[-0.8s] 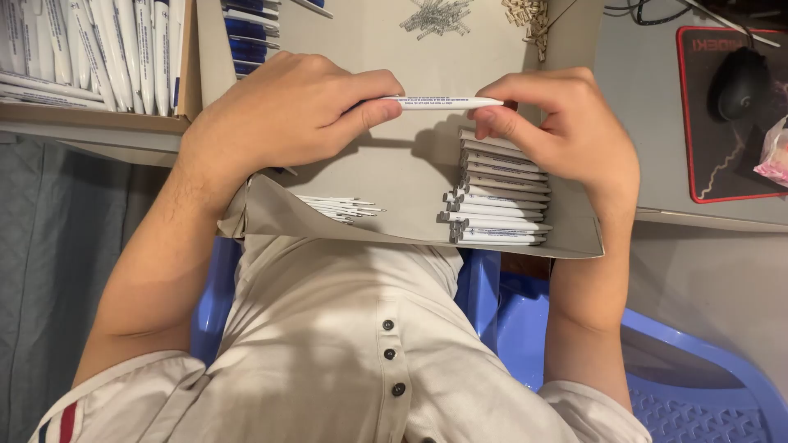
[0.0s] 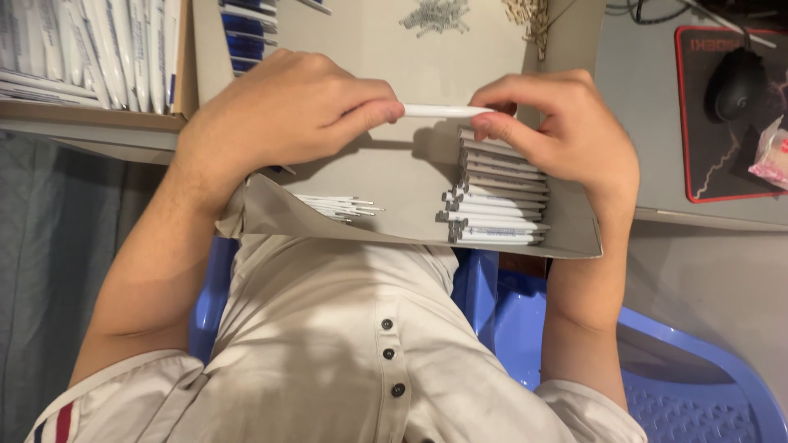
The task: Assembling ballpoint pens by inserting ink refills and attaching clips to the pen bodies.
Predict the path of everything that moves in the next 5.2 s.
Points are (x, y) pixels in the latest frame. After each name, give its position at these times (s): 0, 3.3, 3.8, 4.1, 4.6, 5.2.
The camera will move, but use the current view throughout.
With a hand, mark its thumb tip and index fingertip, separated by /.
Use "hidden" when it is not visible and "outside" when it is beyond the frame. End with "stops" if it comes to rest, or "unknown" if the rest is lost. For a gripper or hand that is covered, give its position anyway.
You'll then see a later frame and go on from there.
thin white ink refill: hidden hidden hidden hidden (345, 185) (357, 65)
left hand: (390, 108)/(371, 131) (255, 89)/(266, 84) (265, 192)/(263, 188) (279, 201)/(278, 193) (303, 158)/(293, 164) (296, 58)/(287, 76)
right hand: (473, 115)/(471, 119) (491, 126)/(478, 129) (490, 127)/(478, 131) (487, 126)/(476, 129) (488, 128)/(476, 132) (473, 34)/(448, 31)

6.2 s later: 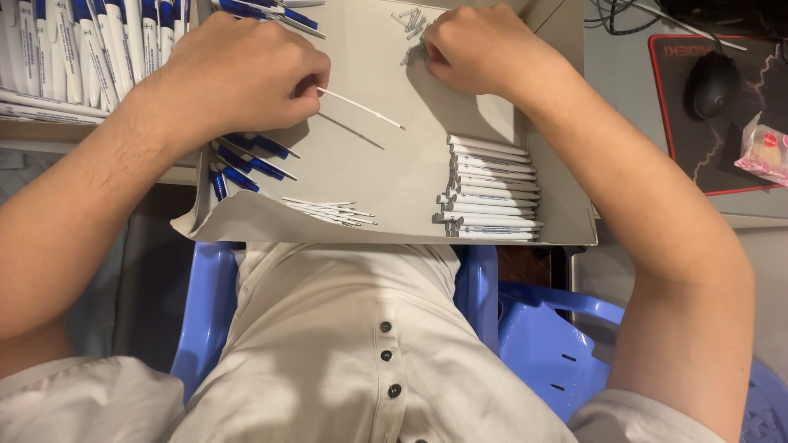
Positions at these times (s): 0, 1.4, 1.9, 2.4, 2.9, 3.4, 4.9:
thin white ink refill: (347, 101) (348, 104) (351, 100) (362, 98) (406, 98) (399, 86) (339, 8)
tangled clump of metal springs: (414, 34) hidden (403, 26) (398, 37) (399, 48) (395, 49) (411, 41)
left hand: (297, 84)/(293, 97) (297, 84)/(293, 98) (297, 87)/(288, 101) (318, 81)/(314, 90) (367, 76)/(370, 79) (360, 71)/(357, 77) (279, 20)/(286, 43)

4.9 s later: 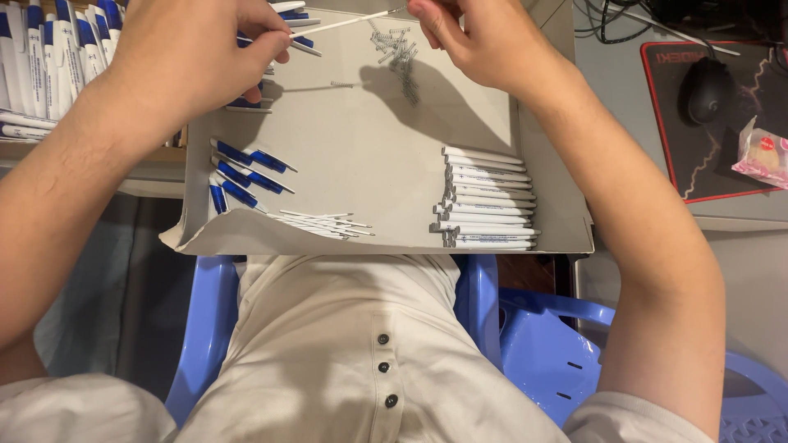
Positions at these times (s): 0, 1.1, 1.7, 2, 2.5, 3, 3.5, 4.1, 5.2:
thin white ink refill: (332, 26) (348, 73) (345, 81) (338, 63) (339, 85) (343, 102) (346, 107) hidden hidden
small metal spring: (398, 11) (381, 48) (375, 66) (380, 29) (384, 57) (392, 87) (390, 103) hidden hidden
white printed pen barrel: (483, 154) (483, 154) (483, 154) (483, 154) (476, 160) (470, 99) (446, 97) (412, 101) (402, 135)
left hand: (274, 38)/(282, 60) (337, 84)/(349, 83) (343, 87)/(333, 89) (328, 76)/(323, 78) (324, 92)/(325, 95) (328, 110)/(327, 111) (347, 112)/(345, 108) (246, 83)/(242, 87) (285, 97)/(269, 100)
right hand: (428, 4)/(433, 25) (398, 43)/(399, 46) (379, 46)/(414, 69) outside/(410, 54) (463, 150)/(461, 153) (438, 103)/(438, 90) (410, 111)/(409, 93) (404, 114)/(407, 106) (399, 142)/(395, 131)

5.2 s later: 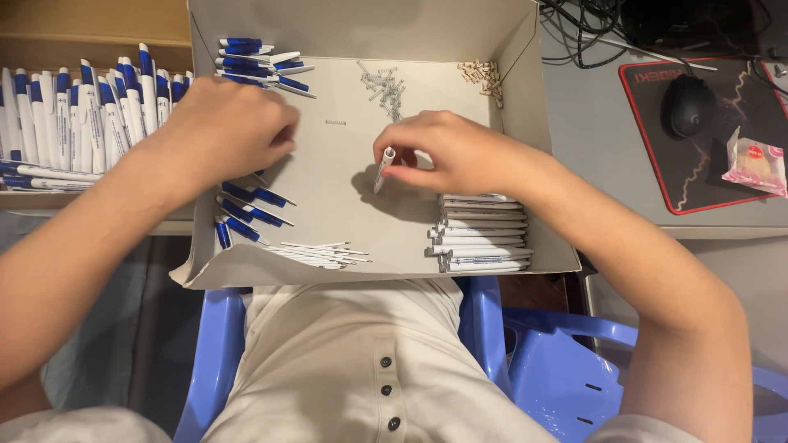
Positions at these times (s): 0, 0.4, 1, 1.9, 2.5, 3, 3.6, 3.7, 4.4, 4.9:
small cream plastic click piece: hidden hidden hidden hidden (412, 118) (387, 159) (383, 158) stops
left hand: (281, 138)/(267, 142) (366, 154)/(363, 155) (375, 157)/(381, 159) (360, 149)/(366, 160) (364, 153)/(370, 157) (372, 164)/(374, 165) (375, 164)/(372, 165) (374, 164)/(371, 166) (374, 166)/(370, 165) (378, 168)/(376, 161)
right hand: (386, 173)/(382, 163) (380, 183)/(379, 180) (422, 122)/(418, 102) (509, 80)/(500, 91) (420, 123)/(419, 121) (396, 160)/(392, 159) (390, 156)/(385, 158) (388, 159)/(386, 159) (392, 162)/(407, 159) (389, 158)/(396, 158)

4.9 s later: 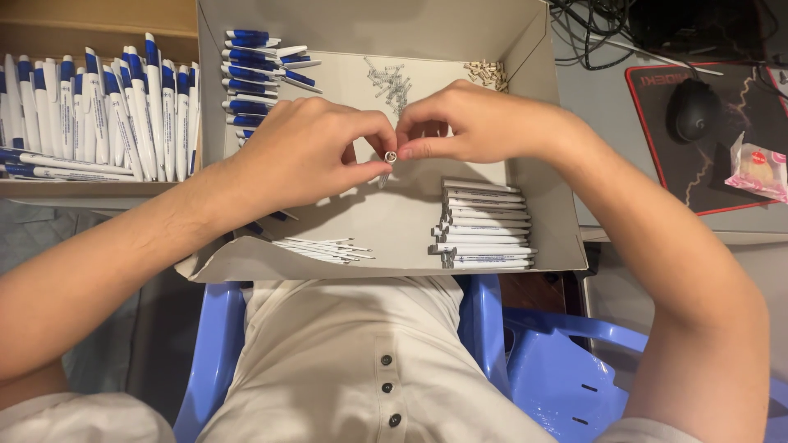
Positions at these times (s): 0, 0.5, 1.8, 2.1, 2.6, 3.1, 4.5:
white printed pen barrel: (387, 169) (386, 171) (398, 154) (404, 157) (409, 163) (411, 151) (415, 139)
small cream plastic click piece: (390, 156) (388, 159) (392, 139) (377, 145) (372, 151) hidden hidden
blue pen top with white clip: hidden hidden hidden (326, 130) (342, 146) (346, 144) (356, 138)
left hand: (387, 167)/(385, 160) (386, 170)/(382, 161) (258, 146)/(268, 149) (320, 135)/(318, 122) (335, 143)/(333, 137) (352, 159)/(348, 141) (370, 144)/(370, 150)
right hand: (399, 158)/(405, 157) (420, 150)/(438, 153) (406, 161)/(399, 165) (403, 164)/(395, 154) (402, 167)/(394, 159) (395, 153)/(378, 152) (398, 148)/(392, 120)

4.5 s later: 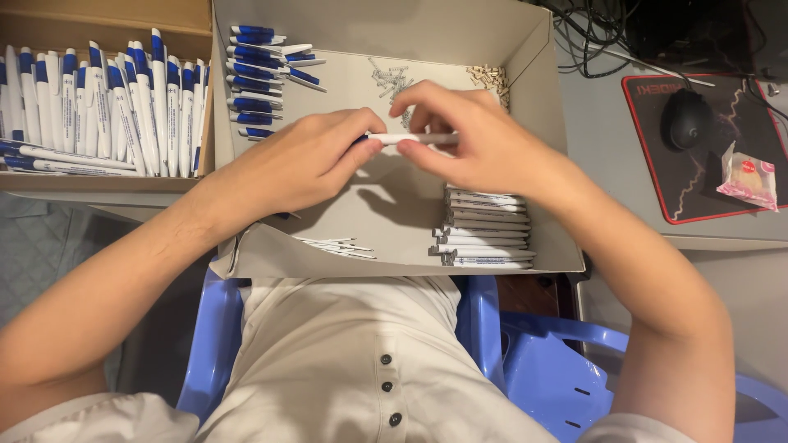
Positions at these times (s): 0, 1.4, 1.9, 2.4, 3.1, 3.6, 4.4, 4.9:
left hand: (376, 143)/(375, 149) (357, 139)/(361, 156) (356, 139)/(358, 157) (355, 138)/(359, 155) (357, 143)/(363, 159) (357, 146)/(369, 150) (358, 151)/(372, 154) (362, 156)/(378, 156)
right hand: (404, 147)/(398, 120) (468, 136)/(460, 140) (473, 131)/(460, 146) (464, 144)/(456, 150) (466, 137)/(458, 161) (461, 149)/(451, 147) (458, 151)/(450, 149) (467, 140)/(458, 157)

